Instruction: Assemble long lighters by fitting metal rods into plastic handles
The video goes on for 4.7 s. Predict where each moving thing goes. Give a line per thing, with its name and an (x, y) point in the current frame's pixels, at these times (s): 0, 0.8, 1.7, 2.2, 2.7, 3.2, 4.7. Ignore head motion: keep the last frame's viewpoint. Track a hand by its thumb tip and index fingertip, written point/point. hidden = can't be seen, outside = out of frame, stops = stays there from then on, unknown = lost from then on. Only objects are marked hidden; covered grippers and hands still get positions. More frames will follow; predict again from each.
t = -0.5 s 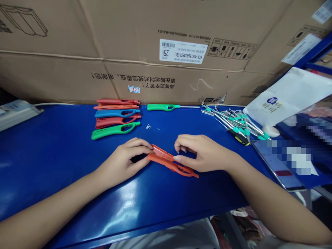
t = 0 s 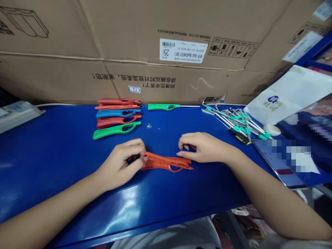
orange plastic handle half (slotted): (167, 165) (172, 158) (157, 157) stops
orange plastic handle half (plain): (169, 158) (172, 142) (156, 142) stops
metal rod with teal collar and wires: hidden hidden (229, 114) (218, 105) (221, 107) (200, 128) (178, 148)
left hand: (145, 155)/(141, 166) (150, 163)/(134, 173) (153, 165)/(166, 154) (151, 164)/(161, 156) (153, 164)/(161, 156) (150, 166)/(151, 160) (149, 154)/(157, 149)
right hand: (180, 155)/(184, 152) (188, 133)/(189, 131) (223, 112)/(222, 111) (216, 109)/(216, 107) (217, 109)/(219, 110) (193, 132)/(200, 134) (175, 152)/(171, 153)

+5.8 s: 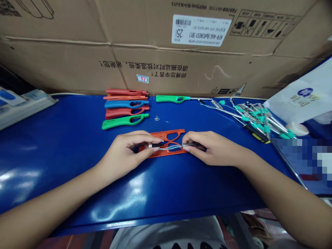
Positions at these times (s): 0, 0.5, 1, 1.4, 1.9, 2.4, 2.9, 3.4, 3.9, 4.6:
metal rod with teal collar and wires: (190, 145) (190, 138) (187, 136) (189, 145) (190, 147) (189, 148) (189, 144) (191, 146) (193, 148) (193, 149)
left hand: (158, 147)/(162, 142) (160, 150)/(163, 145) (158, 146)/(164, 141) (156, 142)/(160, 139) (156, 143)/(160, 141) (159, 148)/(162, 145) (158, 141)/(163, 137) (160, 153)/(167, 148) (160, 149)/(165, 147) (161, 153)/(162, 149)
right hand: (186, 149)/(185, 149) (184, 141)/(186, 142) (182, 139)/(185, 141) (182, 150)/(184, 147) (185, 153)/(185, 150) (186, 150)/(185, 151) (189, 145)/(184, 148) (189, 148)/(186, 151) (190, 151)/(189, 151) (190, 151)/(190, 153)

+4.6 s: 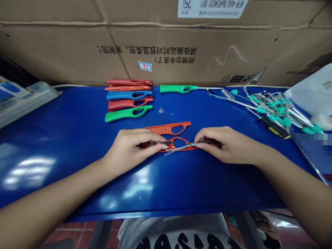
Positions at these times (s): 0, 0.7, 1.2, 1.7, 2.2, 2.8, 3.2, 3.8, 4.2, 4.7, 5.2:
left hand: (165, 147)/(166, 143) (163, 151)/(167, 147) (165, 149)/(167, 145) (164, 146)/(168, 143) (165, 148)/(170, 144) (164, 146)/(171, 145) (164, 147)/(169, 146) (165, 148)/(170, 146) (164, 149)/(167, 149) (164, 148)/(164, 150) (164, 148)/(168, 147)
right hand: (197, 146)/(197, 147) (200, 146)/(197, 146) (201, 147)/(198, 147) (200, 148)/(198, 149) (200, 146)/(199, 146) (202, 147)/(200, 148) (202, 147)/(200, 148) (201, 148)/(200, 149) (202, 150)/(201, 151) (199, 152)/(200, 154) (198, 147)/(195, 144)

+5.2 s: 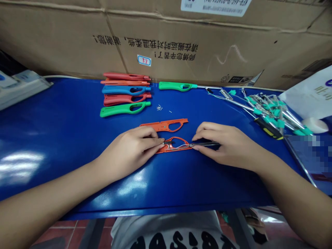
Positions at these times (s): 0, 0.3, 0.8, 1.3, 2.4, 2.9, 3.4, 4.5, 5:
metal rod with teal collar and wires: (200, 145) (196, 145) (193, 148) (192, 148) (194, 148) (193, 146) (186, 146) (192, 145) (192, 145)
left hand: (162, 146)/(166, 145) (162, 148)/(164, 149) (163, 146)/(164, 149) (163, 146)/(159, 148) (167, 153)/(170, 149) (168, 153)/(172, 150) (165, 152)/(171, 150) (169, 152)/(174, 150) (168, 152)/(177, 150)
right hand: (196, 146)/(193, 143) (194, 149)/(187, 147) (190, 151)/(185, 150) (189, 152)/(183, 150) (190, 151)/(183, 150) (187, 151)/(184, 151) (188, 177)/(194, 165) (188, 150)/(183, 147) (189, 150)/(184, 149)

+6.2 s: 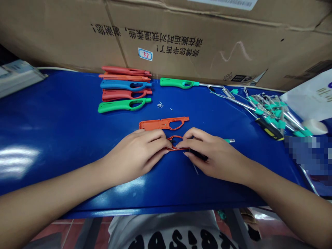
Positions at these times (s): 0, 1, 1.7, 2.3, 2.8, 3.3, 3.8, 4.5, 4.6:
left hand: (168, 151)/(172, 150) (166, 152)/(168, 153) (165, 153)/(169, 153) (165, 153)/(171, 152) (165, 153)/(171, 152) (166, 152)/(171, 154) (164, 149)/(168, 142) stops
right hand: (190, 152)/(176, 150) (189, 155)/(184, 152) (191, 153)/(182, 150) (191, 152)/(182, 150) (191, 151)/(182, 151) (190, 152)/(181, 150) (191, 151)/(184, 149) stops

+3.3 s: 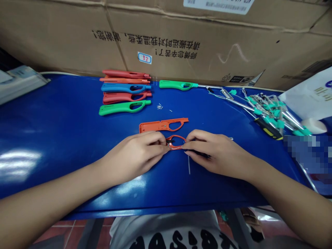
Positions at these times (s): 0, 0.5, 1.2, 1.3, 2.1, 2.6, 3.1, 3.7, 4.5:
metal rod with teal collar and wires: (186, 148) (187, 147) (187, 148) (187, 147) (189, 144) (207, 142) stops
left hand: (165, 153)/(170, 154) (163, 150)/(167, 143) (164, 150)/(165, 144) (162, 151)/(166, 143) (161, 149)/(172, 142) (159, 149)/(167, 149) (159, 148)/(160, 151) (159, 150)/(167, 150) (159, 148)/(163, 152)
right hand: (190, 153)/(181, 151) (191, 151)/(184, 150) (191, 152)/(184, 150) (192, 153)/(185, 151) (196, 149)/(189, 148) (219, 109)/(215, 108) (223, 102)/(223, 96) (226, 100)/(224, 102) (229, 99)/(226, 98)

